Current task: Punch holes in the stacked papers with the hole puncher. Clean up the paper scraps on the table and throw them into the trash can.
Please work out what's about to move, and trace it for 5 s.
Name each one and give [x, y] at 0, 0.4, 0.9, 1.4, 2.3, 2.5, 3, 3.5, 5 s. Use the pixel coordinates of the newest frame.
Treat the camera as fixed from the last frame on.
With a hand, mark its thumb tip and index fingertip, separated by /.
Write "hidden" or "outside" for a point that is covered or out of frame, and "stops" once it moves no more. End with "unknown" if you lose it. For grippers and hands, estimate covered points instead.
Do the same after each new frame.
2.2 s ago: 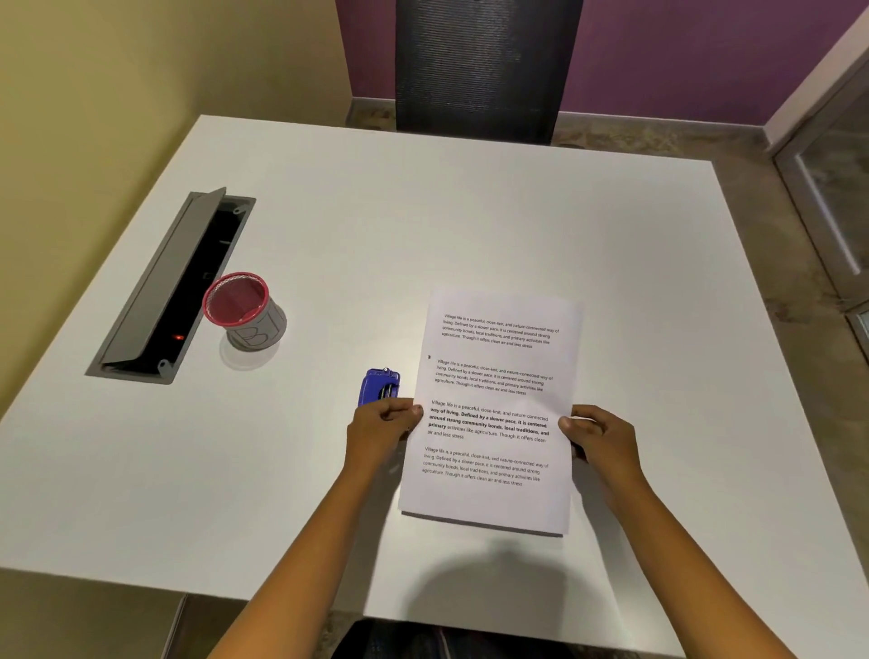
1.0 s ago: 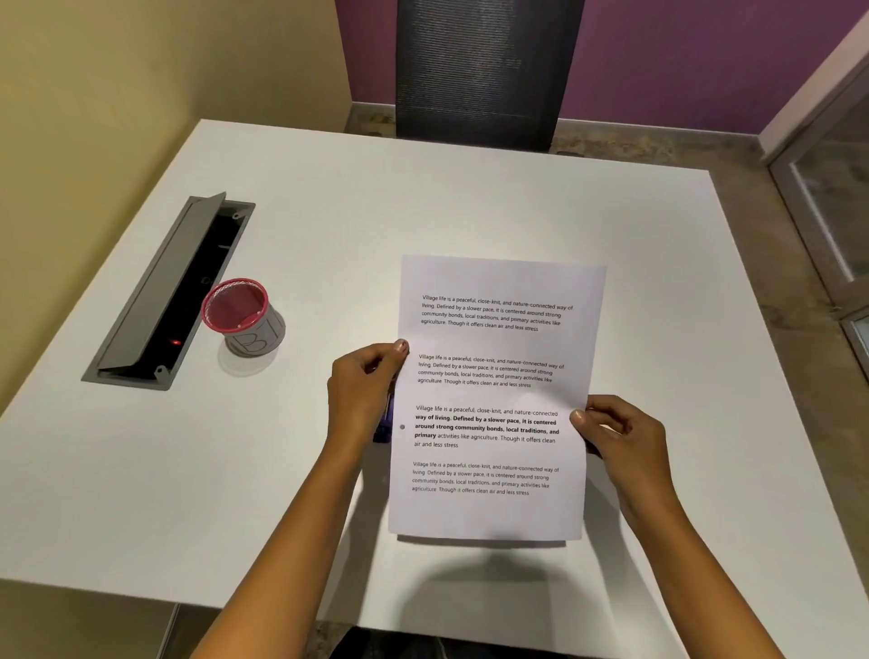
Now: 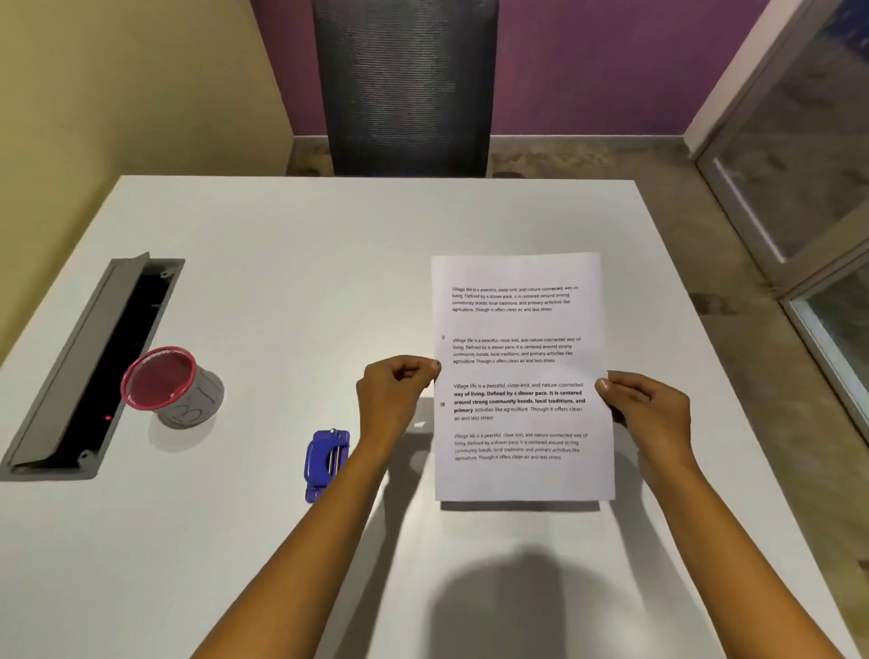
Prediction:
stack of printed papers: [520, 374] [558, 328] [555, 330] stops
blue hole puncher: [326, 465] [326, 465] [326, 465] [326, 465] [326, 465] [326, 465] [326, 465] [329, 464] [157, 549]
left hand: [436, 365]/[434, 368] [488, 318]/[488, 326] [493, 323]/[492, 336] [491, 329]/[488, 336] [413, 405]/[418, 409] [353, 459]/[362, 461] [305, 474]/[303, 473] [312, 471]/[318, 470] [119, 572]/[119, 569]
right hand: [598, 384]/[606, 375] [622, 325]/[632, 319] [614, 326]/[620, 322] [612, 332]/[617, 330] [557, 404]/[557, 397] [508, 459]/[504, 451] [435, 510]/[423, 504] [440, 507]/[426, 508] [431, 509]/[431, 466]

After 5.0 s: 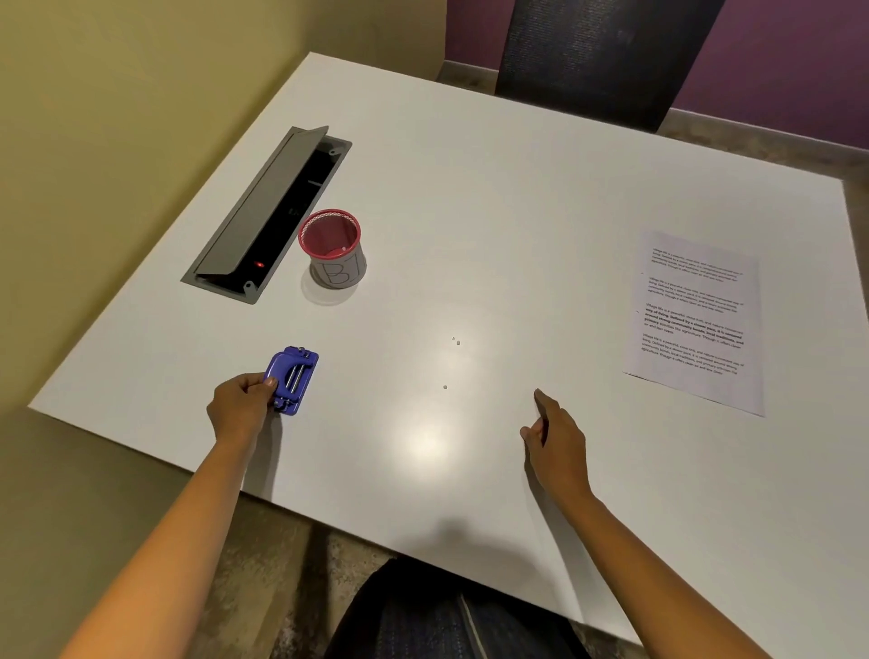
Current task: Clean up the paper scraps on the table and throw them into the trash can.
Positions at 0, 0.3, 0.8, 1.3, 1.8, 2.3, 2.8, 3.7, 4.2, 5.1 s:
left hand: [270, 381]/[267, 380] [309, 379]/[291, 362] [436, 394]/[432, 382] [442, 391]/[435, 377] [429, 384]/[438, 379] [442, 387]/[445, 386] [423, 390]/[435, 387] [444, 395]/[460, 384] [451, 385]/[455, 379] [443, 339]/[444, 340]
right hand: [530, 431]/[540, 395] [533, 417]/[526, 393] [483, 350]/[483, 351] [465, 337]/[465, 341] [478, 345]/[479, 350] [496, 370]/[501, 366] [495, 370]/[498, 364] [462, 385]/[448, 383] [448, 387]/[442, 386] [483, 352]/[478, 356]

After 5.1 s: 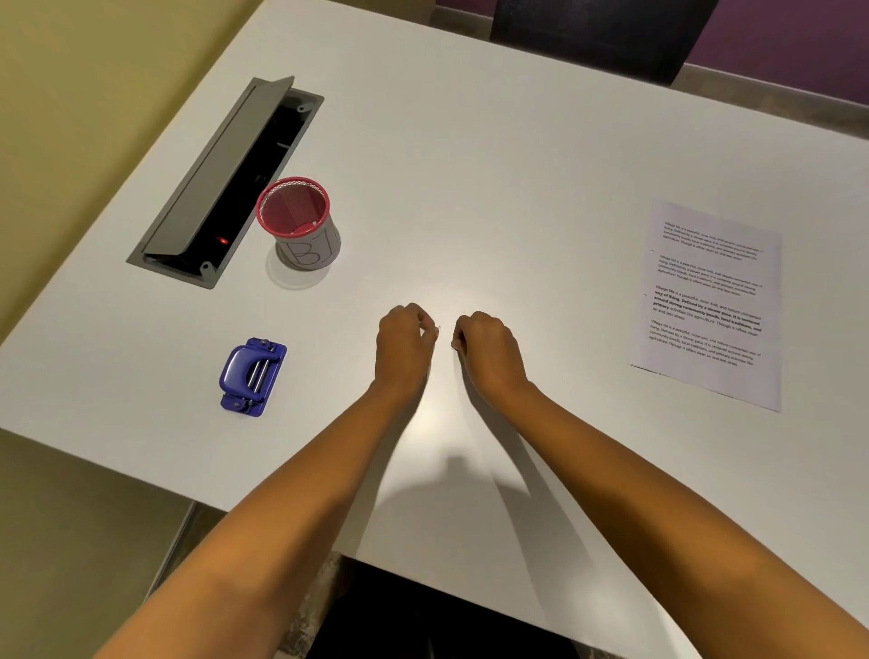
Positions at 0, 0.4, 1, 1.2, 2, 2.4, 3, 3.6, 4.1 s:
left hand: [427, 328]/[428, 329] [428, 319]/[431, 323] [409, 324]/[416, 326] [401, 327]/[415, 329] [435, 389]/[444, 396] [419, 386]/[431, 389] [382, 393]/[403, 397] [367, 394]/[386, 396] [381, 374]/[414, 376]
right hand: [472, 343]/[467, 348] [483, 343]/[477, 350] [501, 360]/[497, 362] [516, 373]/[513, 373] [448, 426]/[433, 416] [439, 373]/[430, 362] [434, 320]/[434, 325] [443, 337]/[437, 338] [407, 389]/[393, 388]

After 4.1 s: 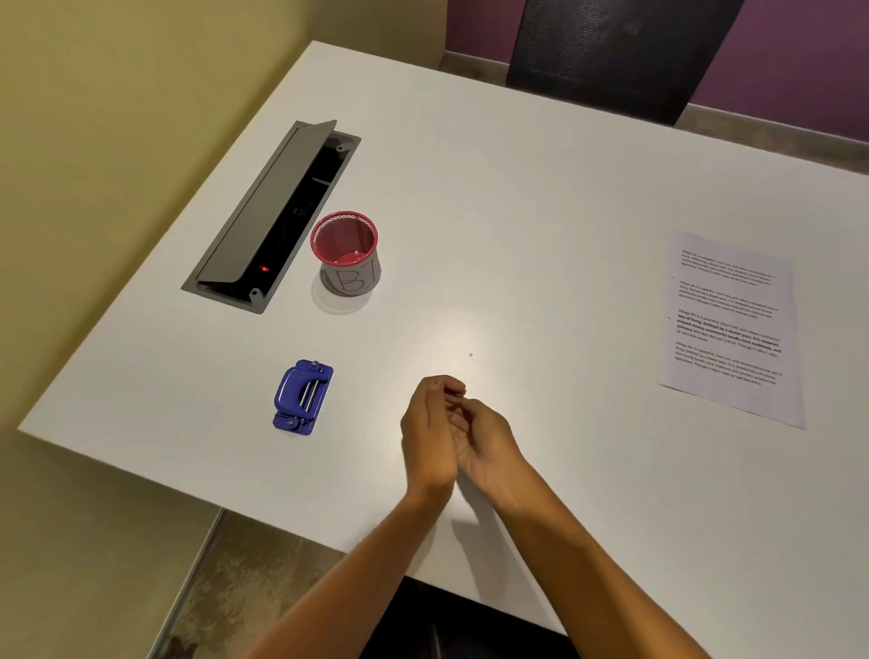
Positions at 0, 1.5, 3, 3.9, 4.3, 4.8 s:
left hand: [435, 392]/[466, 394] [422, 426]/[406, 381] stops
right hand: [452, 408]/[442, 406] [484, 353]/[486, 364] [491, 354]/[488, 361] [489, 357]/[483, 367] [491, 371]/[491, 370] [513, 360]/[512, 354]

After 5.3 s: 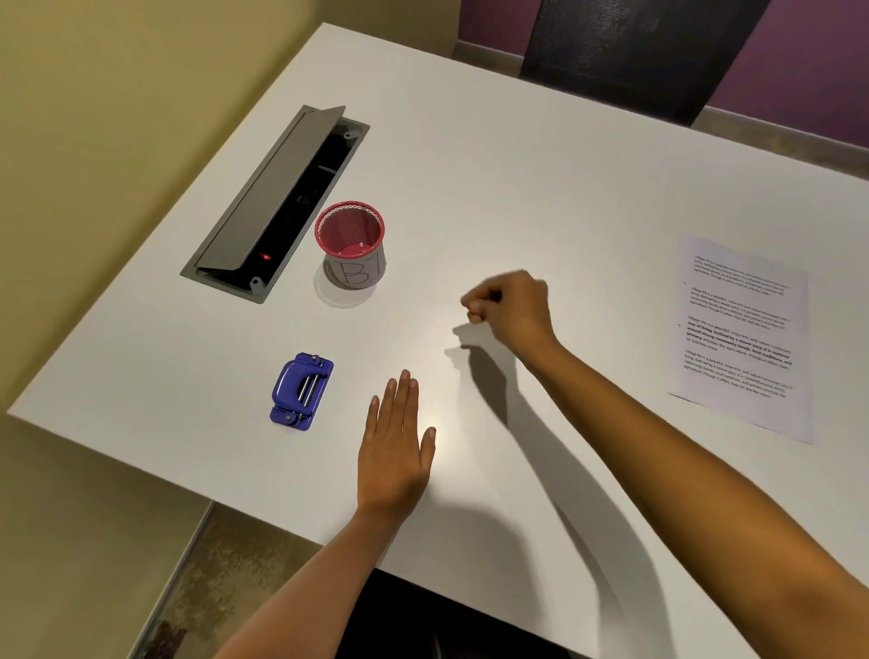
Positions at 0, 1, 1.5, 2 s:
right hand: [485, 303]/[465, 303] [370, 211]/[350, 211] [494, 284]/[476, 276] [587, 443]/[581, 426]

